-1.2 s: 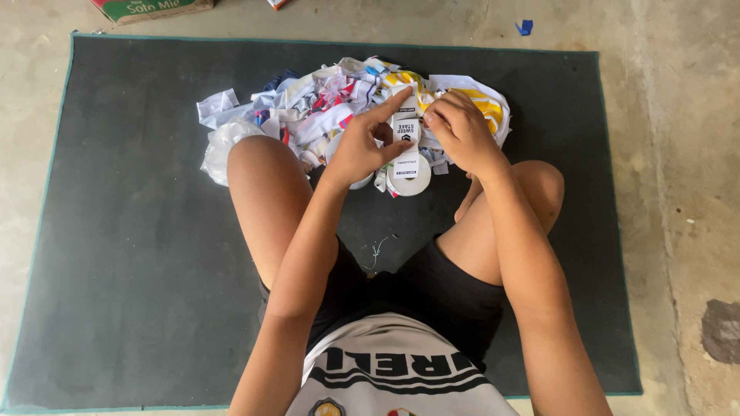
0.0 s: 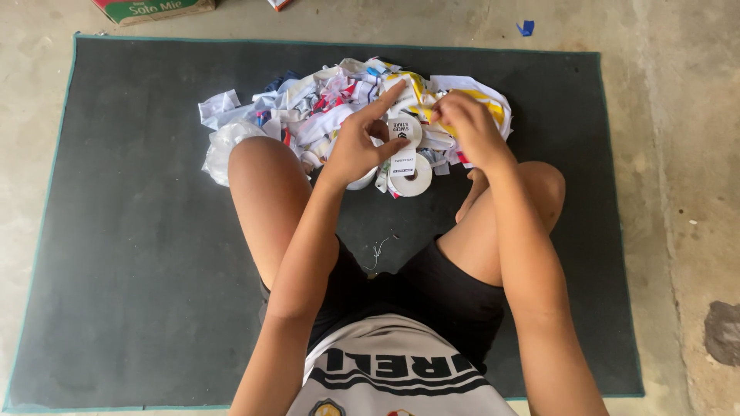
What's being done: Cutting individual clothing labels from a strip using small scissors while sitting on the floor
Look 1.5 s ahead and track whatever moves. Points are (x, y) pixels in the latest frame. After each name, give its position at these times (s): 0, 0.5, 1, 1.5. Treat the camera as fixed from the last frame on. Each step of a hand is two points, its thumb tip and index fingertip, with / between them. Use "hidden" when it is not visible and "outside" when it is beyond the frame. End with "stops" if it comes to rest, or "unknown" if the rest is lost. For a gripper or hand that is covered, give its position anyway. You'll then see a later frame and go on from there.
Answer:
small black thread snips: (438, 114) (445, 108) (474, 80) (471, 80)
white label strip: (402, 101) (410, 99) (428, 111) (427, 112)
left hand: (404, 143)/(401, 85) (411, 148)/(417, 94) (372, 126)/(370, 111) (360, 150)/(355, 144)
right hand: (442, 102)/(434, 116) (428, 115)/(424, 112) (458, 84)/(449, 90) (456, 85)/(448, 90)

